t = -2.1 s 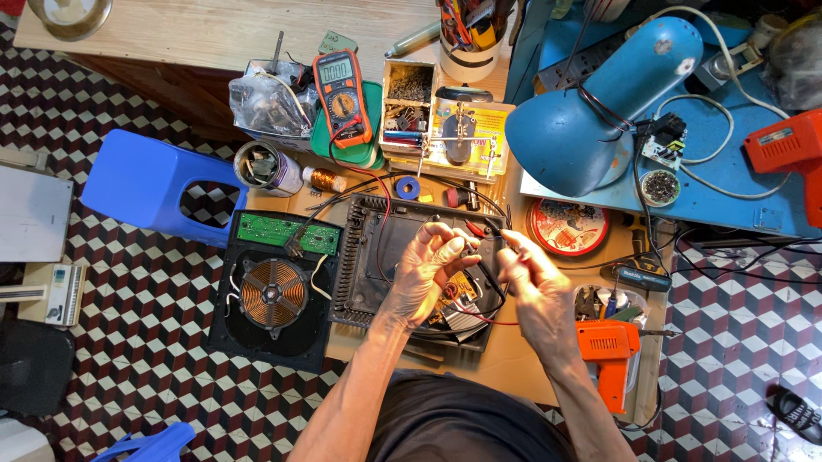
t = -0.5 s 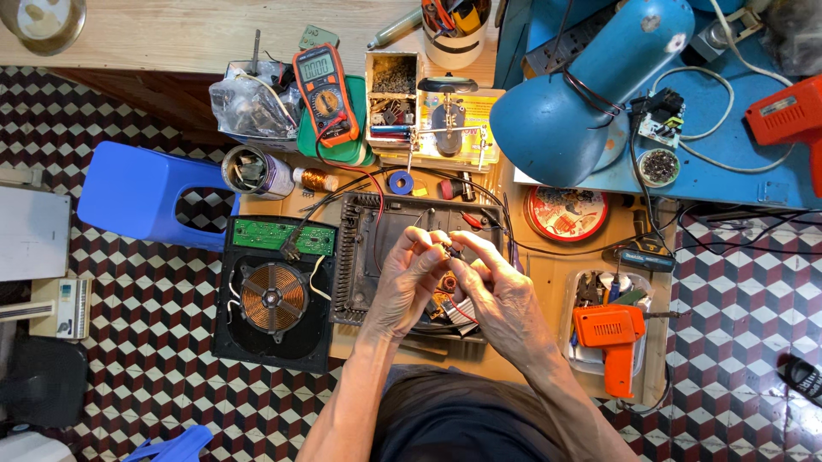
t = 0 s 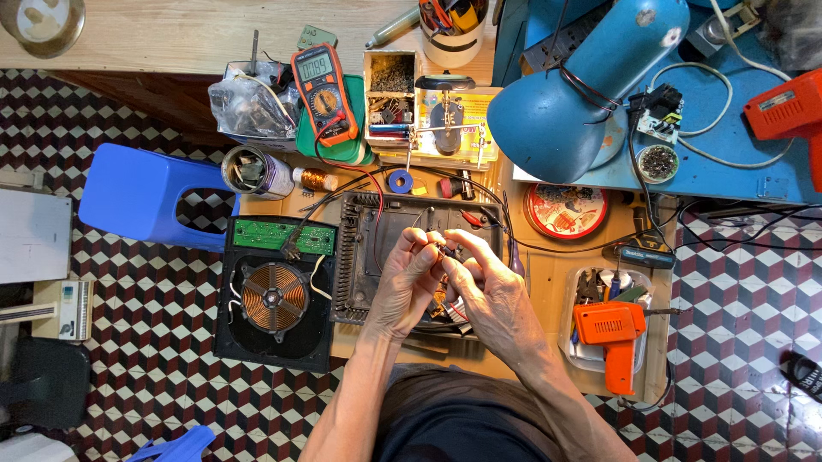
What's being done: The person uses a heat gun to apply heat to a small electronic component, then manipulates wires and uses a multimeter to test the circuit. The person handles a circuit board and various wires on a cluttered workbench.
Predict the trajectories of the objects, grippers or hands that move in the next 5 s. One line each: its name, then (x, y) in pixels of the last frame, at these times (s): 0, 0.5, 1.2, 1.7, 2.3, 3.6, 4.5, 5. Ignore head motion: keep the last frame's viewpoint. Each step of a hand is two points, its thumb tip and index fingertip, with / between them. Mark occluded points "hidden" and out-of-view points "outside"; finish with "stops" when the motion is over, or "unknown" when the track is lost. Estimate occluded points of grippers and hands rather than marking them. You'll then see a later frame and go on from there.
small electronic component: (443, 248) (440, 245) (444, 219) (434, 220) (443, 228) (442, 228) (443, 232) (431, 233)
red multimeter probe: hidden hidden (442, 272) (478, 262) (464, 260) (467, 268) (455, 251) hidden
black multimeter probe: (453, 254) (455, 255) (458, 256) (491, 242) (484, 239) (488, 242) (460, 243) hidden
left hand: (429, 252)/(423, 241) (427, 248)/(420, 239) (435, 222)/(428, 216) (425, 225)/(435, 223) (428, 234)/(437, 224) (429, 234)/(429, 219) (432, 235)/(431, 223) (419, 233)/(417, 223)
right hand: (448, 267)/(448, 236) (450, 259)/(445, 241) (449, 260)/(448, 241) (482, 260)/(473, 250) (470, 257)/(460, 249) (480, 253)/(481, 228) (457, 254)/(454, 229) (449, 247)/(444, 230)

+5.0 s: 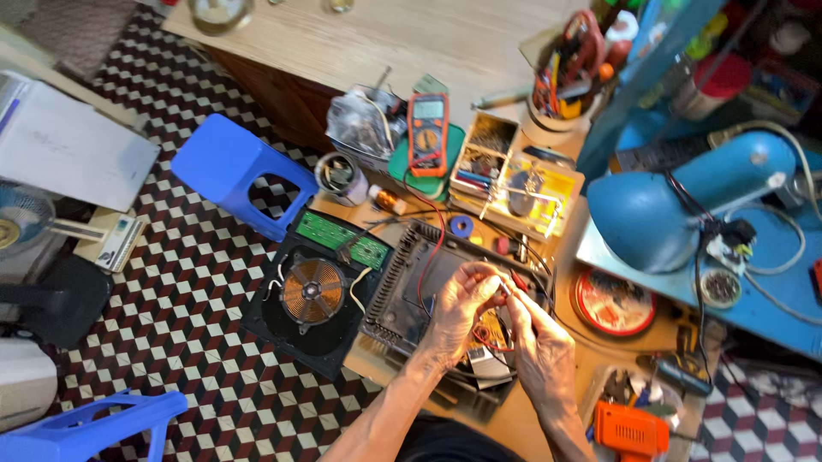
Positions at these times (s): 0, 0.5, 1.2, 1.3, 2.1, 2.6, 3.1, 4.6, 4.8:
small electronic component: (502, 285) (473, 271) (472, 264) (475, 267) (482, 273) stops
left hand: (492, 281)/(492, 272) (464, 267)/(465, 262) (463, 264)/(463, 257) (465, 264)/(465, 259) (473, 268)/(473, 263) stops
right hand: (514, 303)/(511, 287) (482, 293)/(486, 273) (479, 287)/(482, 267) (482, 288)/(484, 268) (488, 293)/(492, 271) stops

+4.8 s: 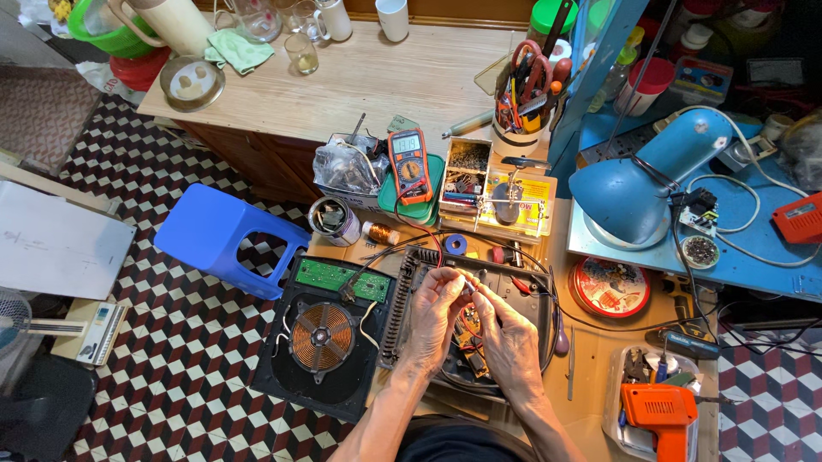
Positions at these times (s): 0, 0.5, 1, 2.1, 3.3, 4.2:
yellow circuit board with heatsink: (469, 336) (469, 336) (469, 336) (469, 336) (474, 354) (564, 306)
left hand: (458, 281)/(457, 276) (457, 283)/(456, 278) (454, 284)/(453, 281) (405, 305)/(409, 312) (448, 362)/(447, 369) (412, 291)/(415, 292)
right hand: (478, 298)/(477, 279) (476, 300)/(475, 281) (473, 301)/(474, 282) (493, 362)/(509, 355) (493, 364)/(504, 375) (575, 343)/(567, 341)

